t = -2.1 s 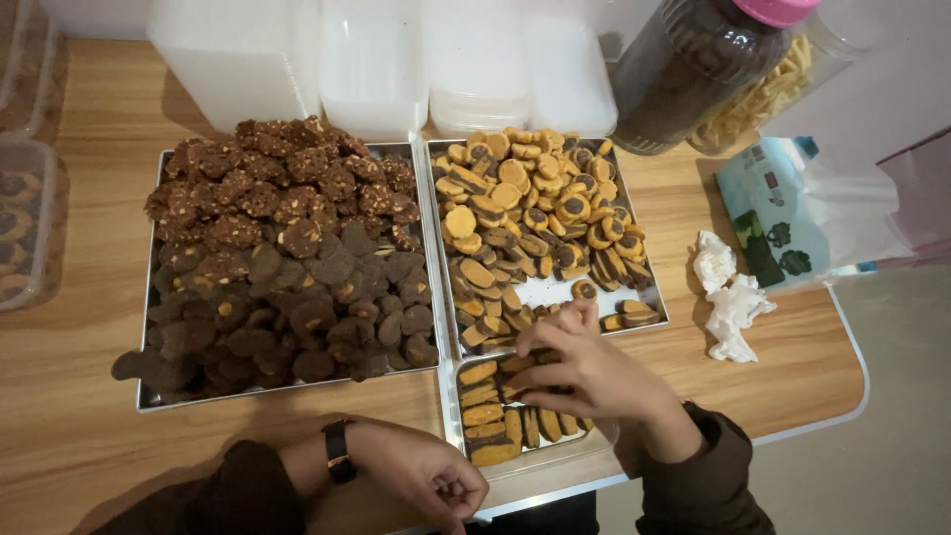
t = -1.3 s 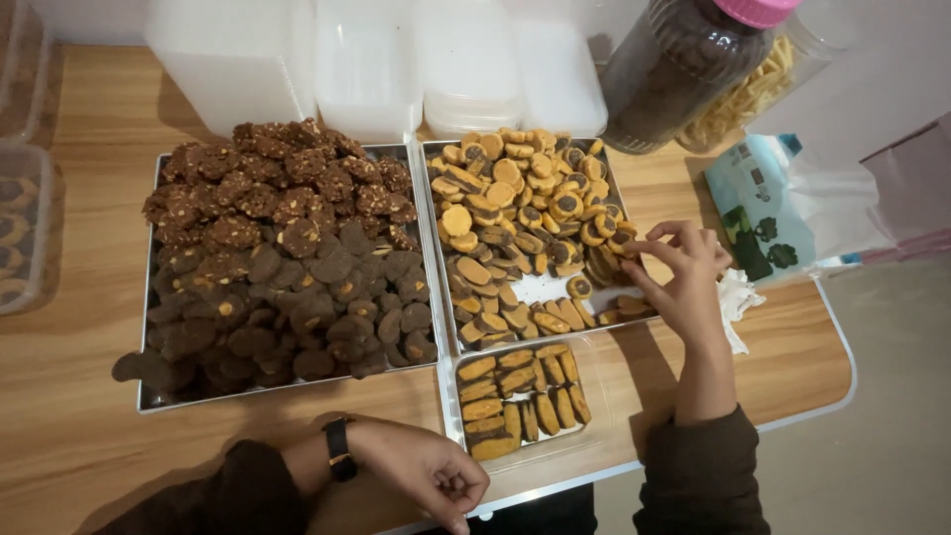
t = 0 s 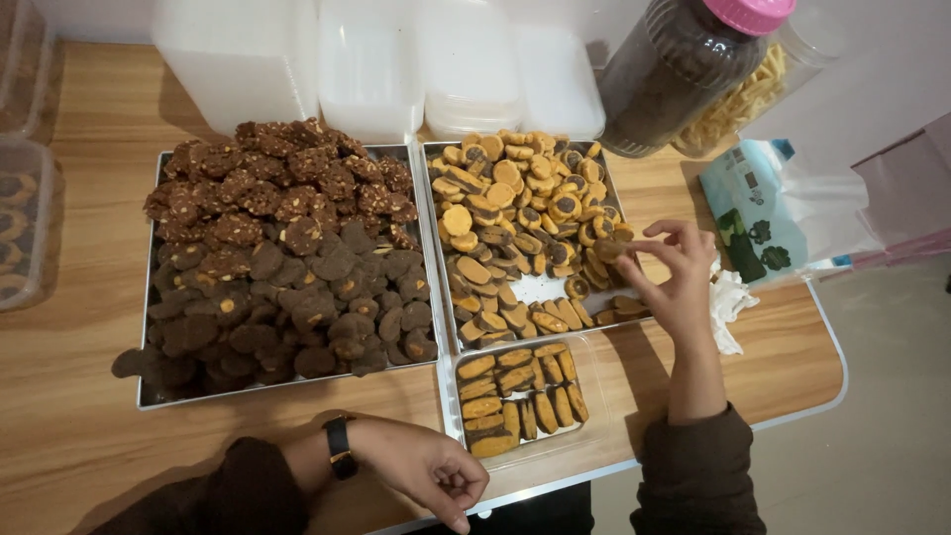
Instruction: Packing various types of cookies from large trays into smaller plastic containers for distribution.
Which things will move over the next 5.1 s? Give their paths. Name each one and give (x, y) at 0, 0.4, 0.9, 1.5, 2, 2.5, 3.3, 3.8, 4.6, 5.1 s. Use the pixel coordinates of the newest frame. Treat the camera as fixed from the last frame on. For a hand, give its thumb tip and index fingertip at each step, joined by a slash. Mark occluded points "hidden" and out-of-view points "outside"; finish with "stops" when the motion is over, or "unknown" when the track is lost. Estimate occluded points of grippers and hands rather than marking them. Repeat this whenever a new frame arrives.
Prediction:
yellow and chocolate cookie: hidden (589, 279) (586, 279) (593, 283) (553, 367) stops
right hand: (615, 260)/(626, 247) (601, 296)/(602, 286) (580, 284)/(586, 271) (585, 295)/(591, 279) (552, 380)/(552, 367) (548, 376)/(547, 360) (546, 374)/(548, 365) (570, 350)/(561, 327) (623, 291)/(630, 273) (614, 293)/(628, 282)

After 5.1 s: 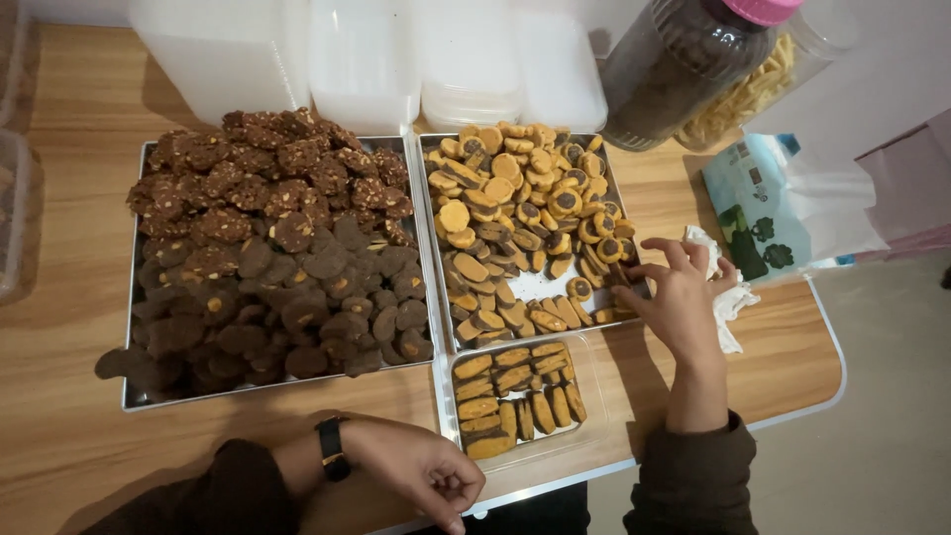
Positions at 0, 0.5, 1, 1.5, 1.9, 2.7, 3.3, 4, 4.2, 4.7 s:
yellow and chocolate cookie: (621, 276) (622, 262) (620, 267) (617, 269) (619, 268) (615, 299) (571, 362) stops
right hand: (615, 291)/(629, 280) (624, 271)/(630, 263) (609, 270)/(615, 259) (607, 275)/(614, 261) (608, 264)/(618, 259) (606, 306)/(618, 301) (571, 373)/(582, 380) (566, 368)/(580, 379) (566, 370)/(586, 380) (582, 378)/(576, 365)

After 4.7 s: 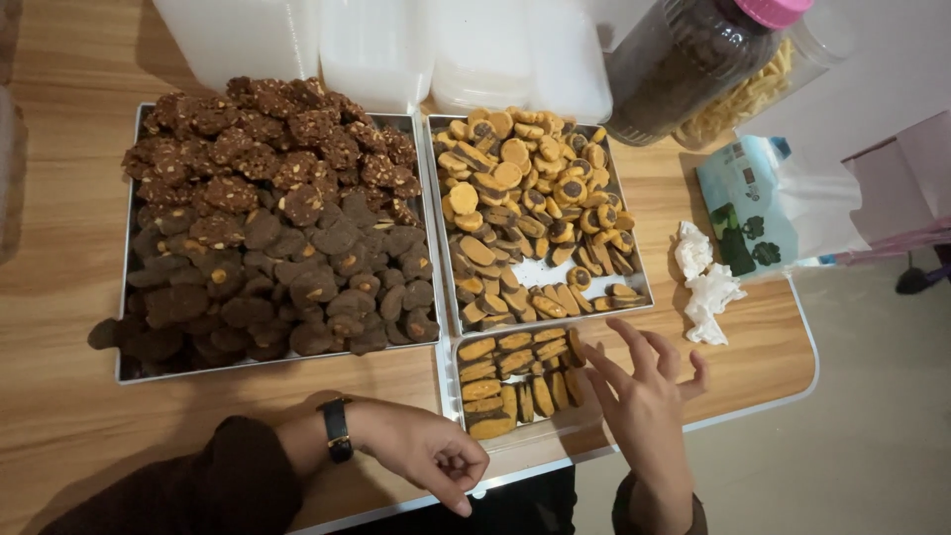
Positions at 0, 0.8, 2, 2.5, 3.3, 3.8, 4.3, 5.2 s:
yellow and chocolate cookie: hidden hidden (565, 251) (564, 251) (566, 266) (574, 256) (575, 265) (529, 380)
right hand: (588, 364)/(582, 351) (589, 364)/(589, 334) (563, 271)/(557, 257) (570, 264)/(565, 259) (567, 281)/(568, 257) (580, 265)/(586, 249) (581, 271)/(588, 257) (537, 387)/(547, 372)

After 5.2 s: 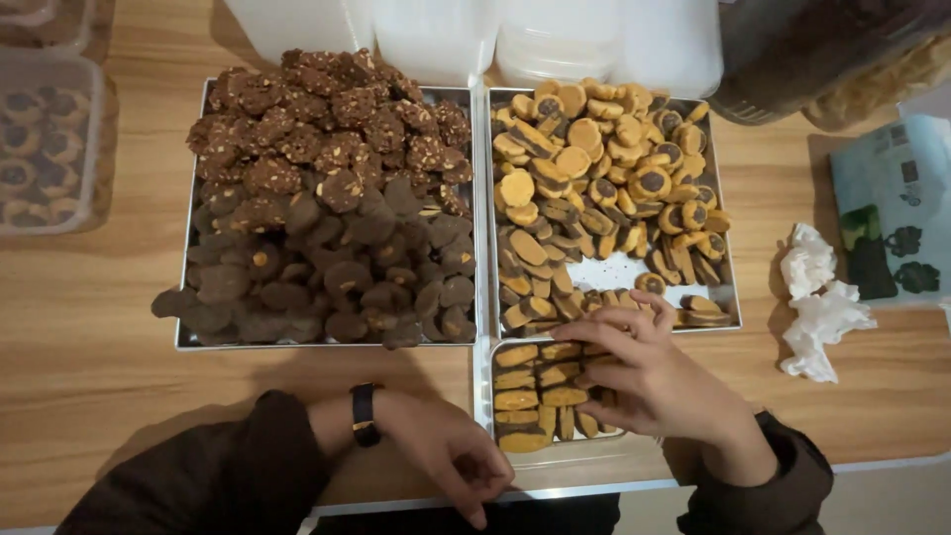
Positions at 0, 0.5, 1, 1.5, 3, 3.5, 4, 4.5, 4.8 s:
yellow and chocolate cookie: hidden hidden hidden hidden (610, 261) (609, 263) (606, 263) (610, 266) (613, 320)
right hand: (572, 407)/(586, 392) (569, 406)/(564, 386) (547, 414)/(550, 402) (555, 426)/(542, 406) (614, 283)/(620, 271) (612, 279)/(631, 261) (612, 278)/(622, 257) (610, 279)/(618, 260) (613, 337)/(617, 312)

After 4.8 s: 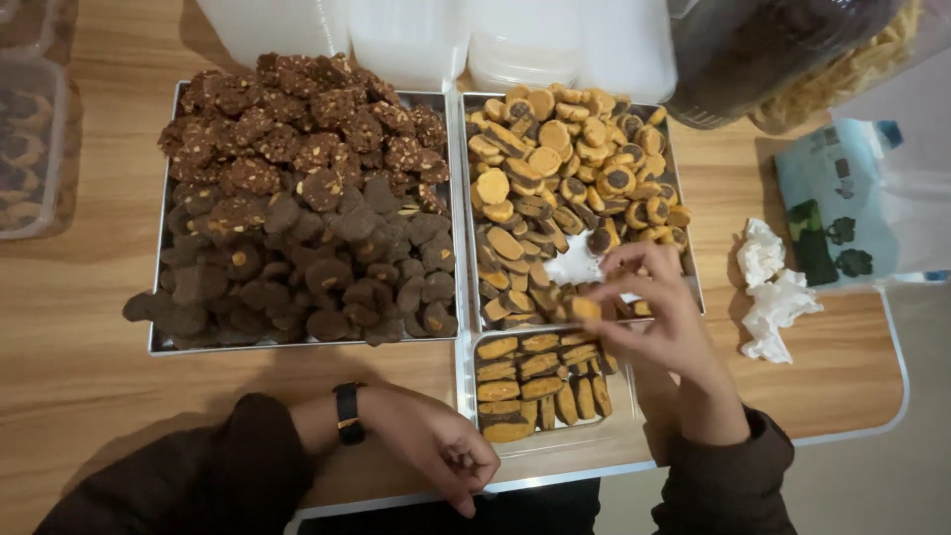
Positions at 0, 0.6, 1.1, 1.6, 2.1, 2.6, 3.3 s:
yellow and chocolate cookie: (587, 309) (550, 406) stops
right hand: (588, 326)/(590, 301) (550, 412)/(556, 400) (542, 415)/(537, 408) (535, 410)/(537, 419) (533, 413)/(538, 401) (535, 419)/(533, 398) (541, 428)/(531, 401)

